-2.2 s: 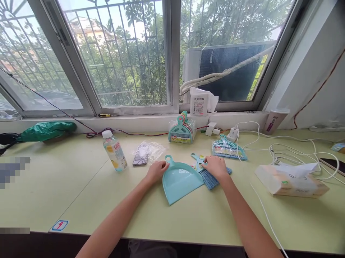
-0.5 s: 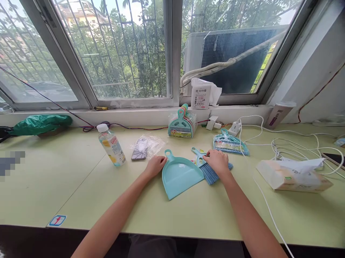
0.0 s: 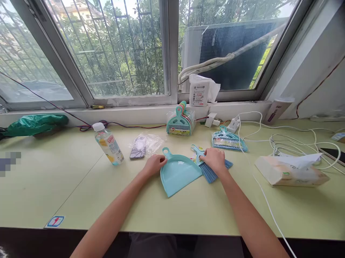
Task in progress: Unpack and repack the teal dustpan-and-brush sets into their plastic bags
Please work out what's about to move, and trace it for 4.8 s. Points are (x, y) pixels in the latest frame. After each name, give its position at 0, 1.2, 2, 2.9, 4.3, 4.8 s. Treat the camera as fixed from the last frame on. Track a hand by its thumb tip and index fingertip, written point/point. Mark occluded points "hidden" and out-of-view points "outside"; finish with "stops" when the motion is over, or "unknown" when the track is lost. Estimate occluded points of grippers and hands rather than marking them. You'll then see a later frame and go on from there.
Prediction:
teal dustpan: (178, 172) (190, 172) (184, 162) (171, 149) (174, 150) (180, 148)
teal hand brush with blue bristles: (208, 165) (192, 174) (184, 164) (171, 148) (173, 148) (178, 146)
colorful paper label card: (201, 149) (201, 149) (201, 149) (194, 150) (180, 156) (185, 153)
left hand: (166, 159)/(161, 165) (167, 162)/(174, 159) (173, 155)/(172, 145) (165, 152)/(166, 150) (173, 162)/(171, 151) (160, 151)/(161, 146)
right hand: (203, 156)/(206, 156) (181, 165)/(183, 164) (183, 154)/(185, 154) (192, 154)/(190, 152) (182, 154)/(184, 149) (186, 154)/(186, 152)

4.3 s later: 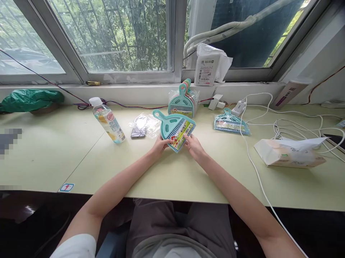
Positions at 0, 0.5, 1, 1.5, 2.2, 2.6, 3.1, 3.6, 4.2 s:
teal dustpan: (175, 130) (181, 129) (186, 128) (182, 131) (178, 133) (170, 139) (170, 139) (174, 139) (175, 138)
teal hand brush with blue bristles: (174, 128) (179, 127) (185, 126) (180, 128) (175, 131) (167, 138) (168, 137) (171, 139) (173, 138)
colorful paper label card: (182, 135) (186, 132) (191, 132) (187, 134) (183, 135) (175, 141) (175, 140) (180, 139) (181, 138)
clear plastic bag: (149, 125) (149, 125) (151, 123) (154, 132) (139, 129) (148, 122) (150, 120) (146, 127) (147, 126)
left hand: (174, 141)/(172, 131) (161, 131)/(161, 126) (146, 129)/(150, 134) (156, 135)/(156, 136) (151, 127)/(152, 128) (157, 128)/(157, 130) (160, 129)/(159, 130) (149, 127)/(149, 128) (151, 134)/(154, 130)
right hand: (183, 134)/(184, 130) (186, 135)/(187, 133) (191, 134)/(192, 132) (187, 136)/(187, 134) (182, 136)/(182, 134) (176, 141)/(176, 139) (177, 140)/(176, 138) (182, 140)/(181, 138) (183, 140)/(182, 138)

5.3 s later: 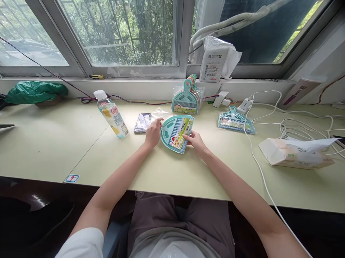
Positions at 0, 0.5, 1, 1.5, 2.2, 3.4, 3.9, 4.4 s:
teal dustpan: (176, 133) (179, 128) (181, 124) (185, 120) (184, 121) (170, 129) (163, 140) (180, 125)
teal hand brush with blue bristles: (174, 131) (176, 126) (179, 122) (183, 118) (182, 118) (167, 127) (160, 139) (178, 122)
colorful paper label card: (182, 134) (185, 130) (188, 127) (191, 127) (190, 128) (179, 135) (173, 142) (185, 130)
clear plastic bag: (161, 117) (165, 114) (176, 103) (181, 111) (181, 115) (167, 121) (163, 139) (182, 115)
left hand: (160, 126)/(164, 121) (168, 128)/(171, 125) (158, 120)/(146, 113) (174, 127)/(180, 128) (182, 134)/(183, 128) (168, 126)/(176, 127) unknown
right hand: (182, 134)/(182, 133) (184, 132)/(184, 130) (186, 130)/(187, 128) (189, 129)/(189, 128) (188, 130)/(189, 128) (179, 136)/(179, 133) (175, 143)/(172, 141) (183, 132)/(185, 131)

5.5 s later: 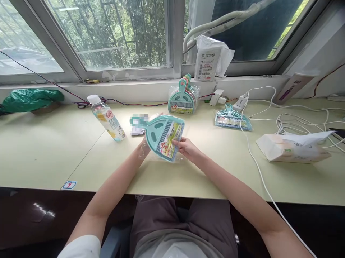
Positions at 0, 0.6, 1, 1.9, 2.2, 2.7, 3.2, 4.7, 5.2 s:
teal dustpan: (163, 136) (152, 148) (171, 128) (174, 120) (167, 120) (174, 125) (177, 127) (178, 118) (183, 119)
teal hand brush with blue bristles: (160, 134) (148, 146) (169, 126) (173, 117) (166, 117) (173, 122) (176, 124) (178, 116) (183, 116)
colorful paper label card: (170, 140) (162, 152) (176, 135) (177, 126) (170, 125) (176, 129) (180, 131) (179, 126) (184, 126)
clear plastic bag: (160, 136) (152, 150) (172, 127) (174, 123) (168, 122) (174, 127) (177, 128) (177, 120) (183, 120)
right hand: (172, 141)/(171, 138) (164, 153)/(160, 148) (176, 135)/(176, 133) (191, 128)/(187, 128) (193, 130)/(192, 116) (194, 124)/(194, 125) (194, 125)/(196, 126) (195, 123)/(193, 119) (192, 126)/(195, 123)

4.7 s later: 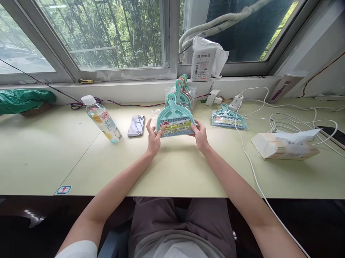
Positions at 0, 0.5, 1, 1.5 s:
teal dustpan: (175, 119) (180, 119) (229, 115) (227, 116)
teal hand brush with blue bristles: (175, 116) (180, 116) (229, 111) (227, 113)
colorful paper label card: (176, 127) (181, 127) (229, 120) (227, 120)
clear plastic bag: (174, 120) (180, 121) (229, 115) (227, 116)
left hand: (162, 130)/(152, 119) (163, 129)/(157, 119) (164, 130)/(165, 127) (167, 135)/(171, 137)
right hand: (191, 123)/(190, 119) (189, 127)/(192, 123) (235, 121)/(240, 119) (237, 122)/(243, 119)

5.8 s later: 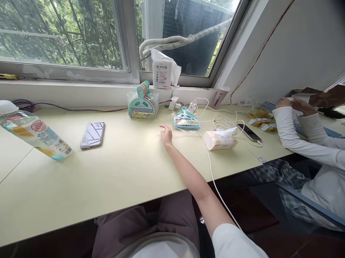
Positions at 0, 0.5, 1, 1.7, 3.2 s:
plastic drink bottle: (38, 134) (38, 134) (75, 149) (132, 172) hidden
white bottle cap: (5, 108) (5, 108) (44, 123) (128, 156) (141, 206)
right hand: (163, 133)/(160, 126) (163, 134)/(159, 128) (163, 135)/(159, 130) (122, 163)/(111, 152) (147, 205)/(121, 218)

